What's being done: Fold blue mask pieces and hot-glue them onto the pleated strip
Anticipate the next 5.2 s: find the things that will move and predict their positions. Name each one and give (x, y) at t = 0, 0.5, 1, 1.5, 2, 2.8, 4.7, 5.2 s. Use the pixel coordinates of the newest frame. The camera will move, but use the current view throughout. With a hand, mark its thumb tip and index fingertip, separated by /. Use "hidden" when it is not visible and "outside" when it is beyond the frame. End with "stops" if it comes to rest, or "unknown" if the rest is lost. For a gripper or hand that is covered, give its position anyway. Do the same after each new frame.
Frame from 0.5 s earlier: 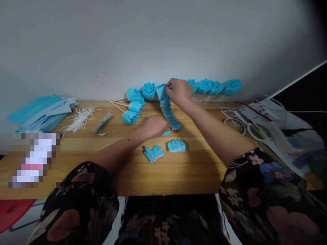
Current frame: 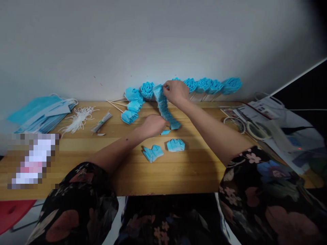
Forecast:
right hand: (166, 88)/(163, 88) (184, 111)/(179, 104) (186, 124)/(178, 119) (185, 131)/(175, 128) (188, 127)/(180, 125) (186, 129)/(178, 126) (184, 129)/(176, 128) (187, 128)/(181, 124)

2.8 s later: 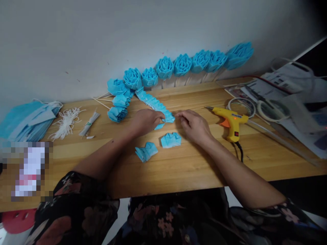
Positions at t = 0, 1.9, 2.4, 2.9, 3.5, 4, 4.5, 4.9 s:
stack of folded blue mask pieces: (171, 140) (171, 140) (171, 140) (171, 140) (171, 140) (171, 140) (172, 144) (182, 137)
wooden skewer with blue tip: (155, 128) (155, 128) (155, 128) (155, 128) (155, 128) (148, 131) (149, 129) (143, 138)
left hand: (158, 117)/(163, 118) (160, 118)/(160, 119) (160, 121)/(160, 124) (158, 119)/(162, 120) (158, 117)/(156, 119) (149, 130)/(149, 132) (148, 127)/(151, 121) (149, 132)/(154, 131)
right hand: (183, 119)/(174, 117) (180, 119)/(172, 119) (183, 118)/(176, 114) (185, 118)/(177, 115) (183, 117)/(177, 115) (175, 123)/(172, 121) (170, 150)/(163, 148) (177, 130)/(182, 131)

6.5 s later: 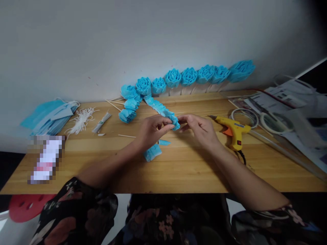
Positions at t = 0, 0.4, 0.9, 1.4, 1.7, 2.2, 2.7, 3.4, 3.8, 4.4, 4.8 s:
stack of folded blue mask pieces: (174, 122) (172, 124) (176, 126) (189, 112) (187, 135) (182, 135) (178, 139) (179, 151) (182, 158) (182, 155) (176, 161)
single folded blue mask petal: hidden hidden hidden hidden hidden (178, 123) (176, 122) (184, 128) (181, 133) (203, 138) (193, 154)
left hand: (173, 125)/(172, 128) (169, 124)/(167, 131) (172, 127)/(167, 136) (165, 119)/(164, 128) (162, 114)/(161, 124) (173, 125)/(173, 133) (172, 124)/(173, 133) (180, 136)/(178, 143) (181, 143)/(185, 144) (183, 145)/(190, 144) (184, 145)/(189, 142)
right hand: (183, 118)/(177, 123) (175, 126)/(171, 124) (177, 121)/(174, 124) (191, 109)/(189, 112) (183, 129)/(185, 127) (177, 131)/(175, 127) (185, 130)/(181, 120) (195, 129)/(191, 124) (187, 136)/(179, 133) (204, 133)/(199, 127) (196, 147)/(191, 146)

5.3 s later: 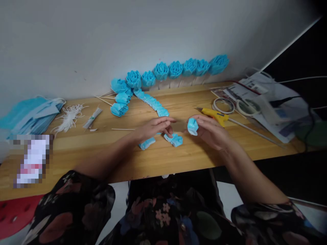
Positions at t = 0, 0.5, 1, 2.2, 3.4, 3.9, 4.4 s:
yellow hot glue gun: (217, 117) (217, 117) (217, 117) (218, 117) (212, 104) (189, 111) (186, 114)
stack of folded blue mask pieces: (174, 140) (173, 140) (171, 145) stops
single folded blue mask petal: (193, 127) (183, 133) (177, 122) (167, 110) (155, 104) (158, 106) (157, 106)
left hand: (172, 124)/(176, 123) (168, 115)/(173, 118) (174, 122)/(169, 126) (166, 117)/(159, 119) (154, 108)/(150, 114) (158, 109)/(153, 114) (156, 109)/(153, 113)
right hand: (193, 121)/(189, 124) (184, 126)/(182, 133) (182, 117)/(181, 123) (218, 111)/(213, 118) (205, 112)/(202, 111) (184, 117)/(184, 117) (183, 118)/(182, 123)

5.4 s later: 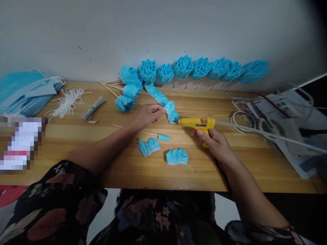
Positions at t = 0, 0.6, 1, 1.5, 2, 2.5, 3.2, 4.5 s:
single folded blue mask petal: (170, 108) (169, 108) (170, 107) (169, 107) (169, 107) (169, 107) (176, 113) (173, 113)
right hand: (197, 130)/(194, 134) (196, 130)/(195, 135) (196, 130)/(195, 135) (198, 130)/(197, 134) (200, 131)/(201, 134) (201, 130)/(201, 133) (200, 131)/(198, 124) unknown

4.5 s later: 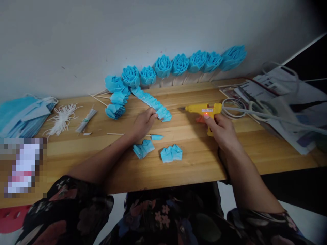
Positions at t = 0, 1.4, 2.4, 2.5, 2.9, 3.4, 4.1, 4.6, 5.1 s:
single folded blue mask petal: (161, 112) (168, 124) (167, 121) stops
left hand: (157, 115)/(157, 119) (162, 123)/(161, 128) (154, 119)/(162, 118) (154, 120)/(163, 119) (154, 122)/(163, 121) (155, 123)/(163, 121) (156, 122)/(162, 122) (156, 122)/(163, 121) (155, 121)/(163, 118)

